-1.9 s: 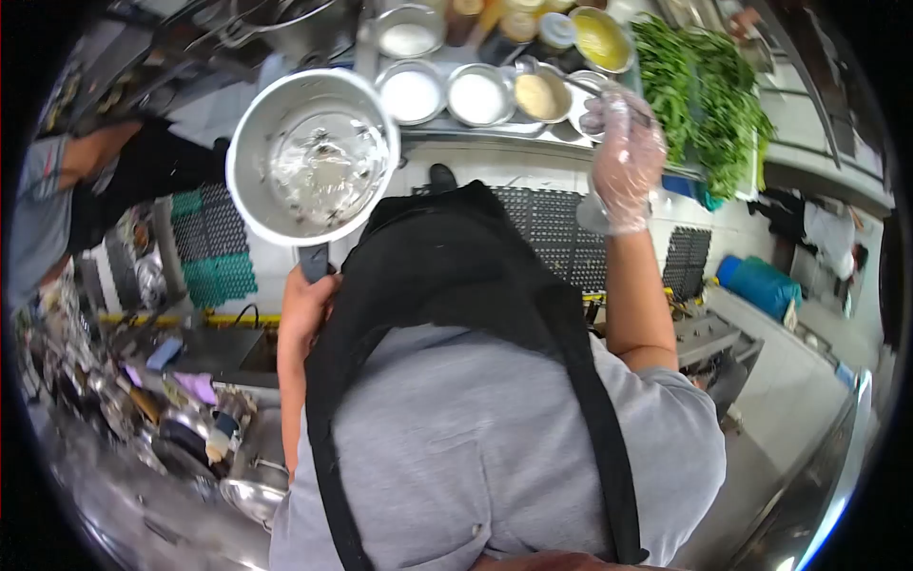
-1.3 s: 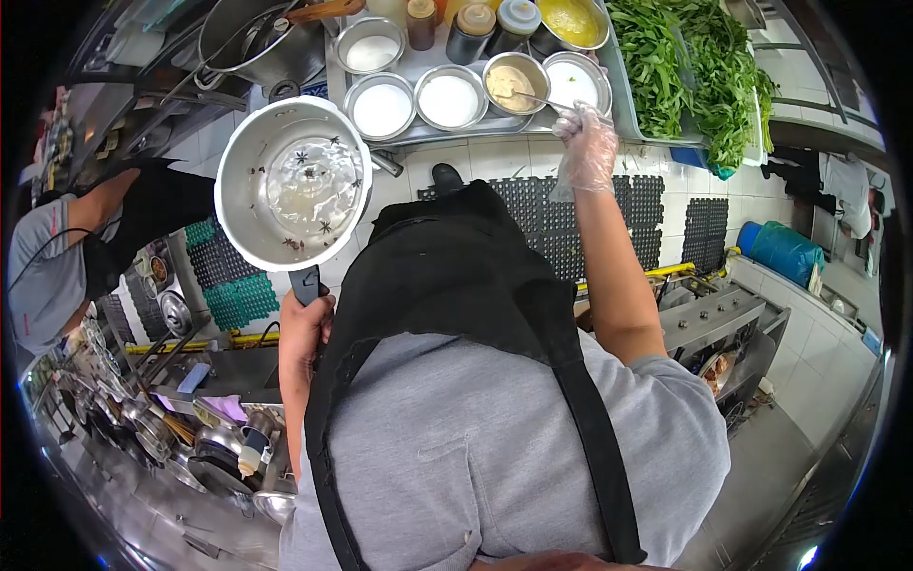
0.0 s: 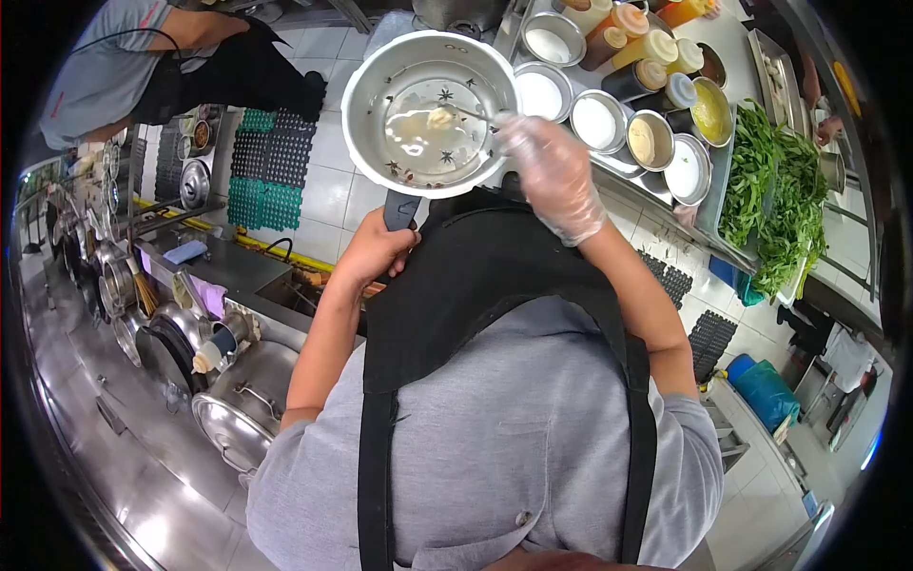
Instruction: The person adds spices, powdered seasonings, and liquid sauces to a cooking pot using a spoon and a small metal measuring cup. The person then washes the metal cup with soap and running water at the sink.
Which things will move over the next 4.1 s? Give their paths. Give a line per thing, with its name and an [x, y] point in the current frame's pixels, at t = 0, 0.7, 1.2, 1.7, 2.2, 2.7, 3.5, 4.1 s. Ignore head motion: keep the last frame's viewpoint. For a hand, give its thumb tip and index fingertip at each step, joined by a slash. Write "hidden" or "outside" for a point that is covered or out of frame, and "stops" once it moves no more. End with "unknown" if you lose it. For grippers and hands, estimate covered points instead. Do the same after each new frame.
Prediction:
aluminium pot with black handle: [431, 116] [432, 111] [435, 109] [432, 114] [431, 108] [432, 109] [491, 342] [669, 529]
long metal spoon: [475, 116] [535, 119] [525, 126] [524, 134] [622, 119] [602, 111] hidden hidden
left hand: [417, 236]/[412, 233] [415, 232]/[409, 230] [419, 234]/[413, 231] [417, 236]/[412, 233] [416, 230]/[410, 229] [416, 231]/[408, 230] [591, 383]/[579, 376] [715, 482]/[710, 478]
right hand: [534, 126]/[526, 115] [616, 144]/[597, 131] [593, 133]/[573, 127] [588, 133]/[570, 127] [669, 136]/[657, 126] [615, 109]/[625, 109] [597, 289]/[597, 268] [622, 380]/[613, 363]

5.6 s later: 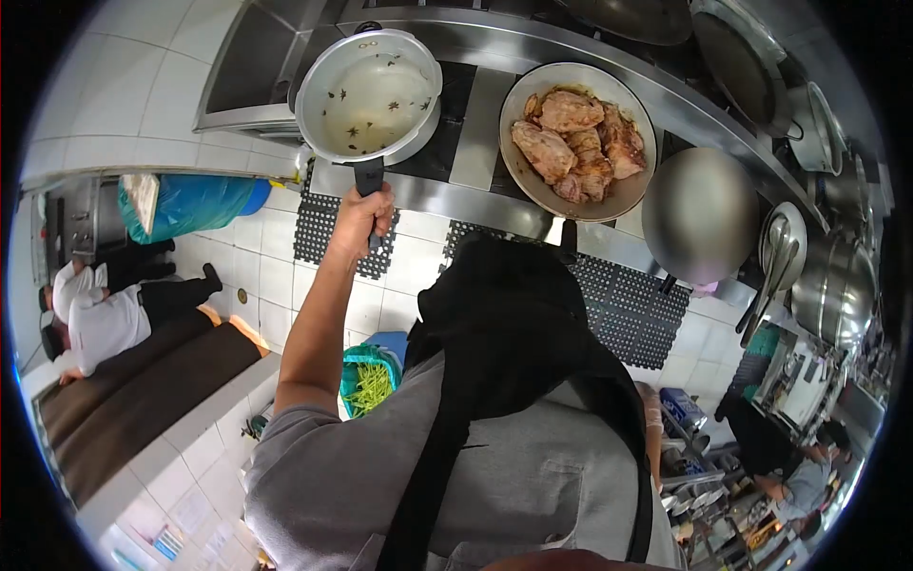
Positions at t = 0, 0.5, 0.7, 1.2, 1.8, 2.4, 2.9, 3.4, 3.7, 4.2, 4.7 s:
aluminium pot with black handle: [368, 100] [396, 83] [385, 61] hidden hidden hidden hidden hidden hidden hidden hidden
small metal measuring cup: hidden hidden hidden hidden [705, 539] [668, 517] [700, 534] [727, 521] [735, 517] [749, 497] [739, 509]
squeeze bottle of dark sauce with tan cap: [680, 489] [680, 489] [680, 489] [680, 489] [680, 489] [680, 489] [680, 489] [680, 489] [680, 489] [679, 484] [696, 513]
left hand: [389, 196]/[388, 193] [400, 165]/[393, 170] [401, 133]/[395, 131] [768, 384]/[769, 377] [715, 516]/[717, 514] [671, 513]/[668, 513] [701, 532]/[701, 530] [729, 512]/[720, 517] [732, 509]/[727, 513] [742, 495]/[742, 492] [732, 506]/[732, 504]
right hand: [637, 390]/[641, 386] [580, 431]/[583, 415] [602, 400]/[620, 393] [664, 478]/[679, 477] [692, 508]/[686, 511] [700, 505]/[689, 511] [709, 518]/[700, 529] [726, 506]/[716, 516] [716, 506]/[710, 518] [704, 493]/[700, 504] [719, 524]/[714, 536]

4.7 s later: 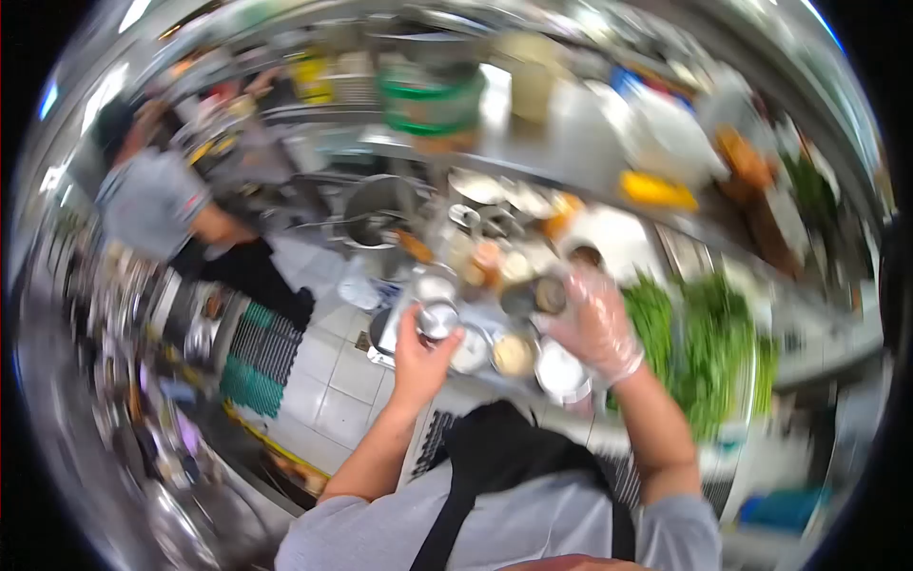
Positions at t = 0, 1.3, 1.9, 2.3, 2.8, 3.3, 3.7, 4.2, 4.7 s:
small metal measuring cup: [437, 320] [781, 536] outside outside outside stops
squeeze bottle of dark sauce with tan cap: [534, 297] [731, 545] outside outside stops
left hand: [461, 330]/[429, 303] [771, 537]/[769, 534] outside outside outside stops
right hand: [547, 323]/[556, 275] [777, 534]/[772, 549] outside outside outside outside stops

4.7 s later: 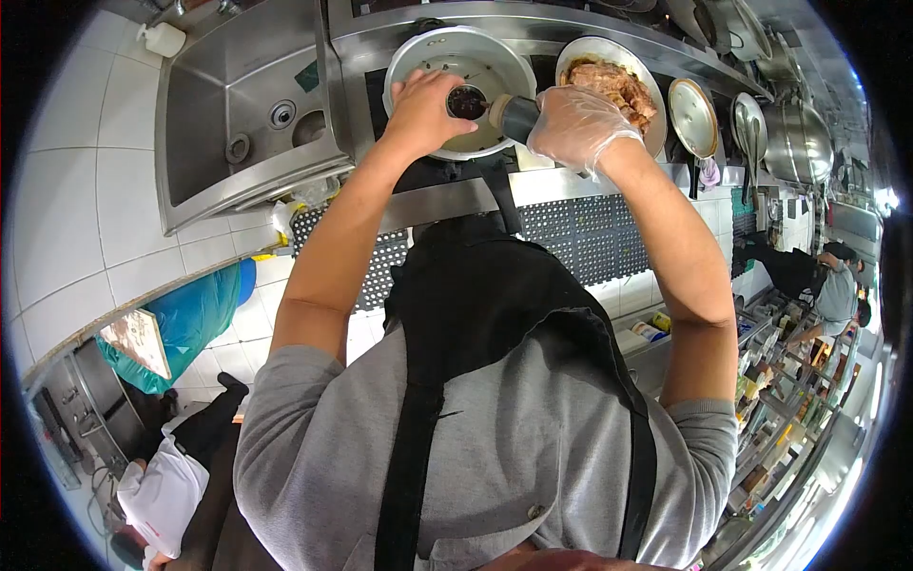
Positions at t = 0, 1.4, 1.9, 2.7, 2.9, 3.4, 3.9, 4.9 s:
small metal measuring cup: [466, 103] [462, 100] [464, 101] [462, 100] [462, 100] [461, 100] [457, 87] [453, 85]
squeeze bottle of dark sauce with tan cap: [524, 118] [521, 119] [523, 117] [522, 119] [522, 120] [519, 124] [565, 146] [719, 286]
left hand: [470, 126]/[462, 84] [467, 126]/[458, 85] [468, 125]/[460, 82] [467, 124]/[458, 85] [468, 124]/[458, 84] [465, 126]/[457, 83] [450, 106]/[458, 68] [462, 107]/[441, 68]
right hand: [553, 130]/[561, 128] [548, 132]/[554, 120] [557, 125]/[559, 121] [555, 128]/[558, 125] [555, 128]/[558, 125] [544, 139]/[547, 125] [565, 175]/[574, 141] [704, 293]/[721, 265]

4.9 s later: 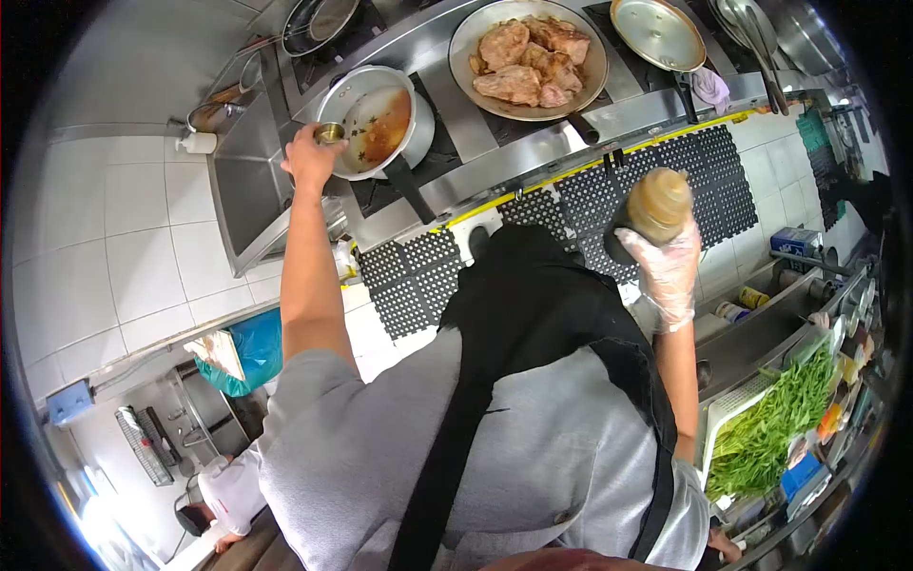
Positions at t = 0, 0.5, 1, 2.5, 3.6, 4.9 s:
small metal measuring cup: [330, 134] [297, 108] hidden [505, 240] [341, 101] [220, 126]
squeeze bottle of dark sauce with tan cap: [651, 214] [810, 182] [881, 279] hidden hidden hidden
left hand: [341, 146]/[318, 127] [318, 105]/[300, 109] outside [537, 231]/[476, 245] [357, 122]/[363, 111] [225, 134]/[218, 121]
right hand: [617, 232]/[647, 182] [793, 179]/[812, 163] unknown

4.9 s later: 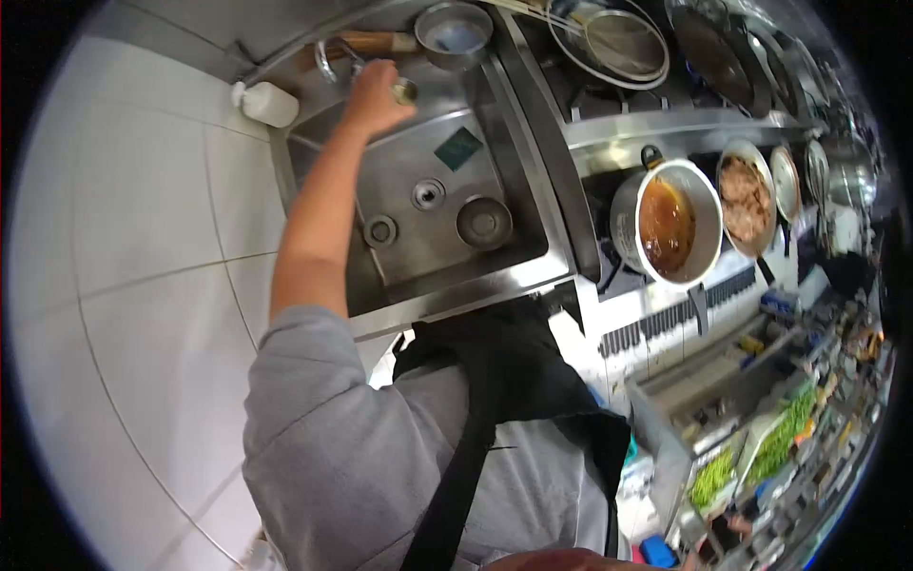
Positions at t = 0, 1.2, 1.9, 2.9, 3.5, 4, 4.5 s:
small metal measuring cup: [404, 91] [391, 132] [353, 107] hidden [682, 339] [789, 305] [788, 290]
left hand: [415, 110]/[399, 79] [394, 129]/[395, 135] [365, 115]/[350, 95] [372, 234]/[371, 223] [678, 352]/[682, 337] [780, 315]/[781, 310] [790, 286]/[789, 284]
right hand: [584, 417]/[589, 413] [534, 431]/[537, 425] [537, 424]/[542, 418] [566, 412]/[569, 408] [636, 447]/[633, 446] [680, 406]/[674, 406] [710, 375]/[705, 376]

